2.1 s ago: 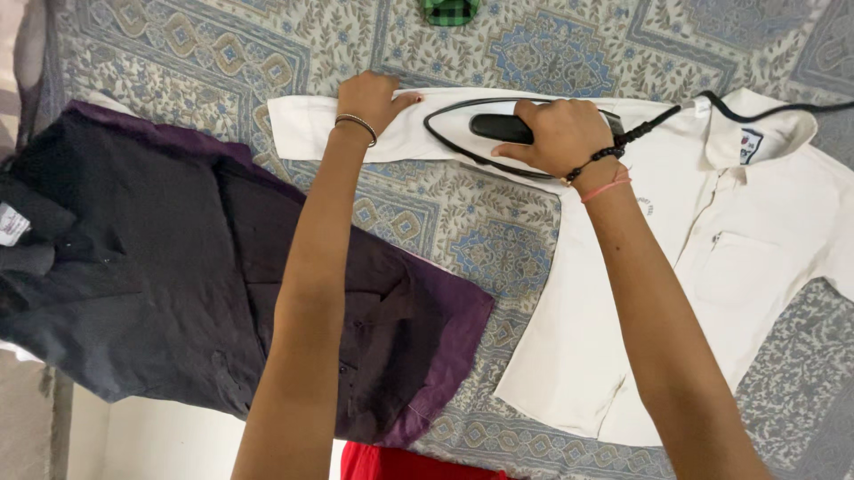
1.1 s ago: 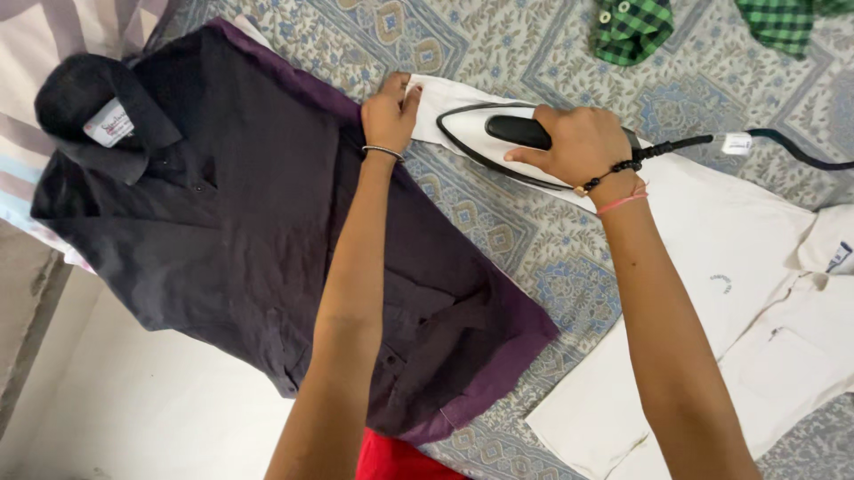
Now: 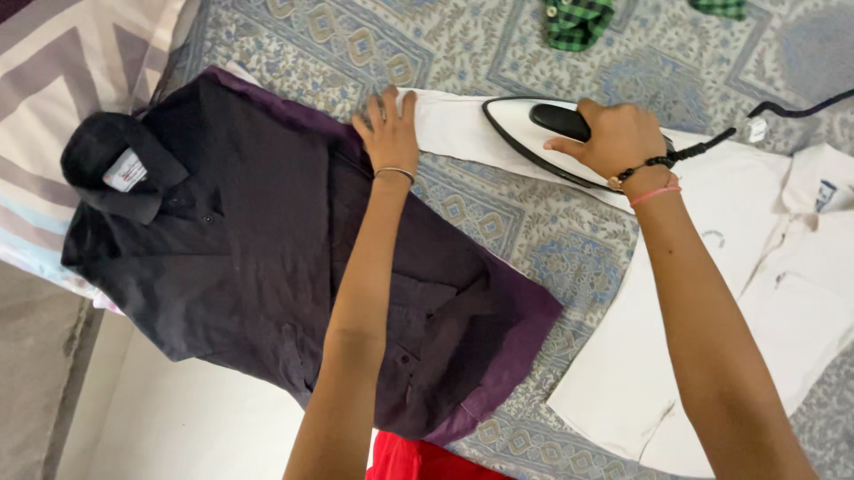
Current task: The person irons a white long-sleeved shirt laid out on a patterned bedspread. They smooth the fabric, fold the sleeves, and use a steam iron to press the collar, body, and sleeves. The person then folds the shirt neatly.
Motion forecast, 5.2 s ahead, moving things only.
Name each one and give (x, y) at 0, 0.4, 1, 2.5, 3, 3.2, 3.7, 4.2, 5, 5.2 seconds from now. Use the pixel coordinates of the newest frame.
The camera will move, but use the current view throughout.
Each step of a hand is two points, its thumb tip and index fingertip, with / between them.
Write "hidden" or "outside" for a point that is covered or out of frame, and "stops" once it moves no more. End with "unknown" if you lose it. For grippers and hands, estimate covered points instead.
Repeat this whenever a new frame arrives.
black and white corded iron: (571, 139) (720, 283) (739, 276) outside outside outside outside outside outside outside
left hand: (405, 118)/(408, 93) (587, 238)/(607, 219) (658, 285)/(670, 262) (764, 358)/(782, 327) (765, 359)/(780, 327) (767, 360)/(781, 326) (781, 360)/(800, 331) (818, 347)/(838, 329) outside outside
right hand: (546, 147)/(587, 128) (724, 273)/(743, 296) (755, 262)/(782, 273) outside outside outside outside outside outside outside

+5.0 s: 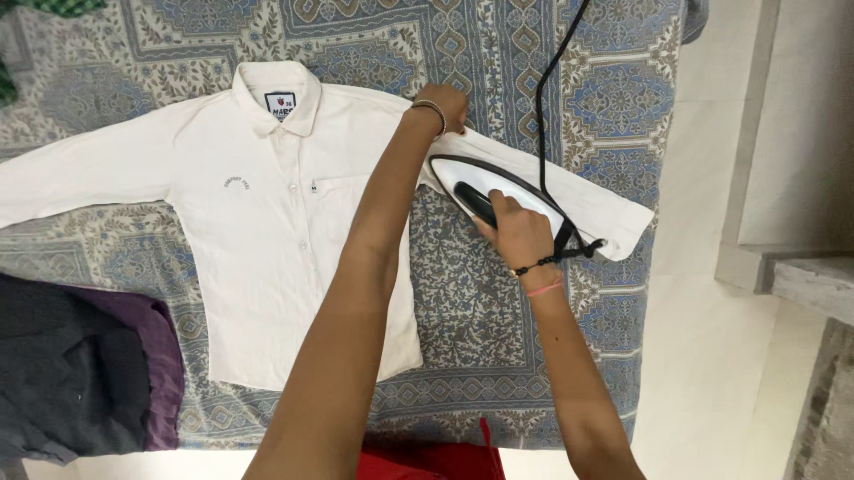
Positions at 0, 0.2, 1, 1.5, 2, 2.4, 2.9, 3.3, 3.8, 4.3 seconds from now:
black and white corded iron: (502, 203) (478, 186) (498, 195) (514, 202) (556, 220) (620, 252) (672, 260) (646, 278) (616, 291) (616, 296)
left hand: (461, 136)/(454, 124) (459, 142)/(456, 125) (456, 122)/(461, 123) (477, 132)/(477, 124) (650, 173)/(645, 146) (591, 165)/(584, 166) (555, 253)/(556, 257) (577, 265)/(566, 275) (561, 268)/(577, 241) (544, 264)/(556, 235)
right hand: (472, 218)/(494, 202) (447, 205)/(465, 183) (472, 204)/(491, 187) (490, 211)/(509, 194) (526, 233)/(543, 227) (604, 251)/(623, 240) (655, 256)/(677, 249) (645, 284)/(665, 282) (614, 284)/(634, 292) (619, 292)/(638, 301)

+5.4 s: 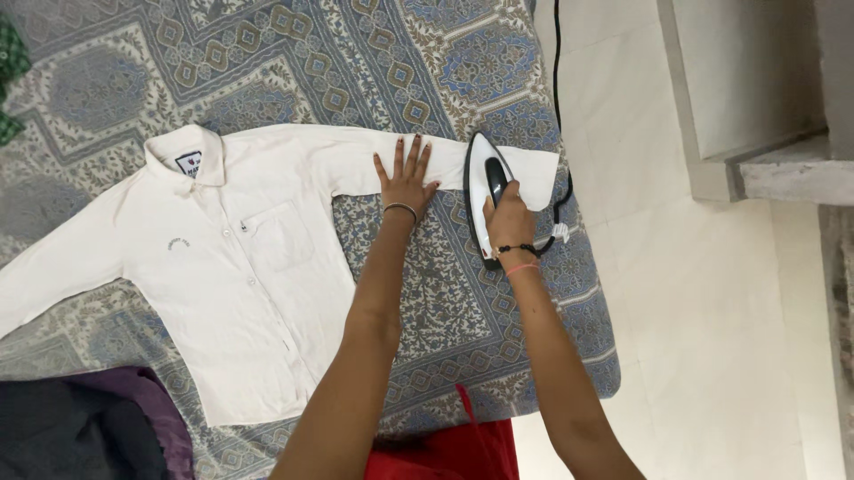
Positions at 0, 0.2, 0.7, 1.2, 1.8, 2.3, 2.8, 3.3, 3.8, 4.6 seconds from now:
black and white corded iron: (490, 195) (490, 204) (412, 167) (399, 139) (343, 132) (307, 124) (257, 197) (248, 228) (255, 242) (282, 318)
left hand: (439, 182)/(429, 144) (418, 190)/(408, 152) (356, 199)/(328, 171) (325, 196)/(301, 169) (312, 193)/(287, 164) (311, 190)/(293, 161) (259, 247)/(232, 227) (253, 255)/(229, 234) (255, 258)/(231, 237) (305, 351)/(284, 332)
right hand: (487, 200)/(509, 195) (486, 202)/(509, 196) (405, 183)/(412, 159) (399, 157)/(400, 131) (345, 146)/(351, 123) (306, 129)/(315, 106) (267, 195)/(271, 159) (257, 226)/(263, 189) (261, 240)/(268, 210) (293, 319)/(301, 297)

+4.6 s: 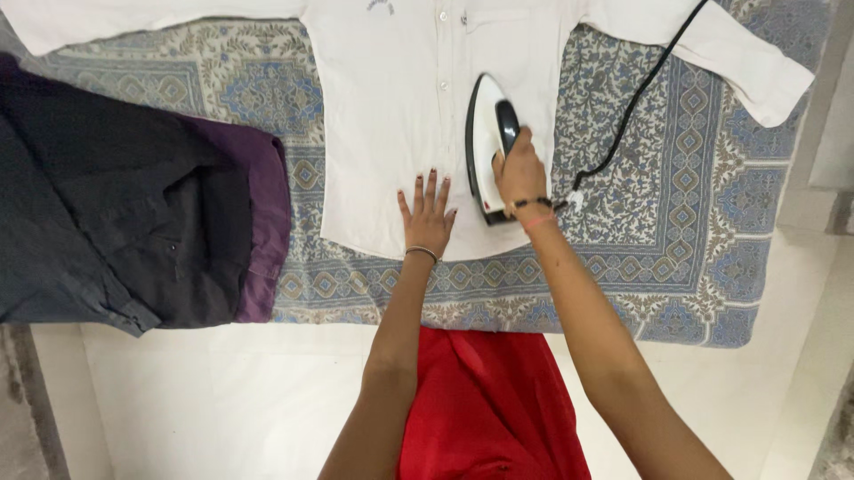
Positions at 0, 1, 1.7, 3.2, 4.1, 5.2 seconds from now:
black and white corded iron: (495, 147) (528, 184) (665, 198) (680, 208) stops
white long-sleeved shirt: (443, 87) (443, 87) (443, 87) (443, 87) (458, 74) (466, 88)
left hand: (456, 209)/(447, 177) (464, 243)/(455, 208) (635, 249)/(646, 219) (663, 118)/(666, 98) (661, 81)/(655, 52) (505, 62)/(511, 71)
right hand: (499, 155)/(524, 133) (531, 188)/(557, 175) (636, 227)/(663, 216) (704, 114)/(707, 89) (738, 54)/(736, 53) (517, 92)/(522, 77)

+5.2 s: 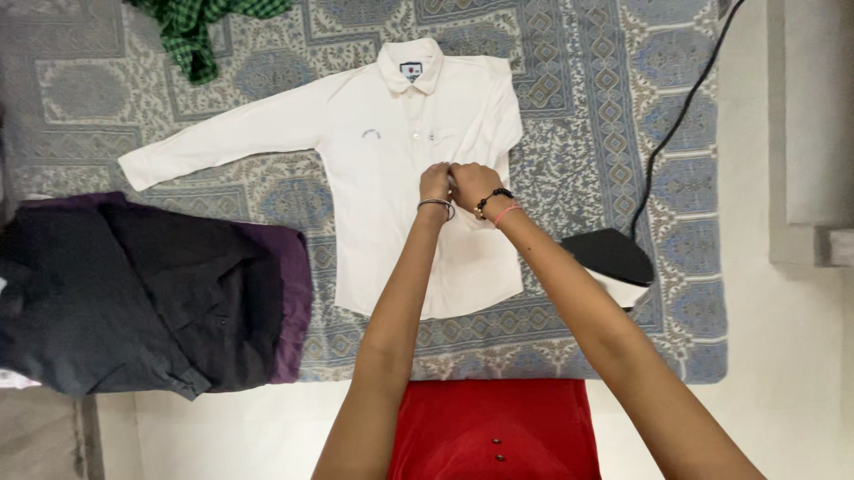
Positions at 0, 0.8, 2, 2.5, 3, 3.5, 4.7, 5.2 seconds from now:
white long-sleeved shirt: (418, 180) (407, 173) (408, 170) (393, 172) (393, 160) (393, 160) (393, 160) (349, 136)
left hand: (446, 160)/(452, 166) (372, 192)/(380, 192) (395, 191)/(393, 169) (460, 87)/(452, 77) (468, 104)/(479, 78) (409, 170)/(420, 137) (228, 184)/(216, 178) (139, 170)/(146, 173)
right hand: (450, 185)/(454, 173) (381, 216)/(387, 195) (454, 173)/(453, 156) (481, 134)/(484, 122) (456, 132)/(467, 103) (439, 187)/(446, 162) (262, 195)/(245, 173) (238, 166)/(222, 139)

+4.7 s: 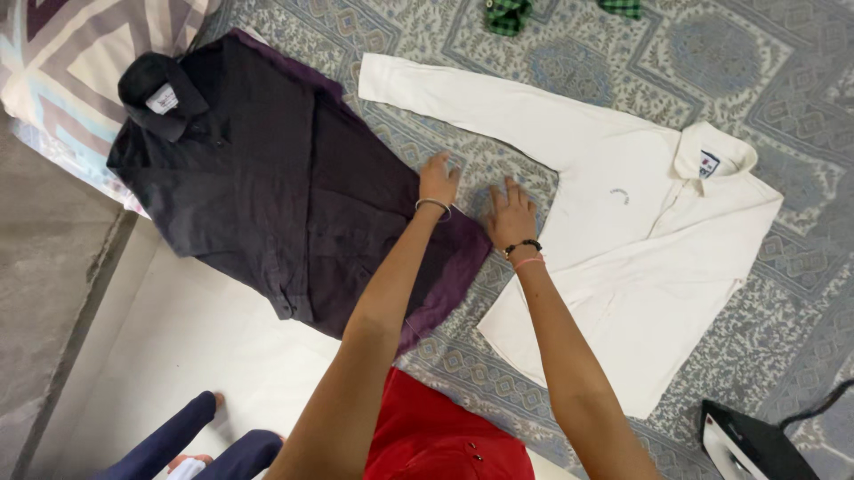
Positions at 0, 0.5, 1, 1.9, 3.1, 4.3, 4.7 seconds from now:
white long-sleeved shirt: (640, 253) (640, 245) (635, 262) (631, 280) (634, 277) (606, 309) (606, 309)
left hand: (455, 169)/(446, 153) (375, 86)/(379, 92) (486, 126)/(488, 116) (624, 304)/(620, 292) (419, 125)/(427, 126) (523, 294)/(549, 272) (580, 435)/(615, 426)
right hand: (490, 216)/(493, 186) (479, 160)/(484, 122) (512, 117)/(511, 121) (658, 303)/(660, 290) (491, 206)/(497, 186) (527, 299)/(548, 275) (579, 435)/(607, 423)

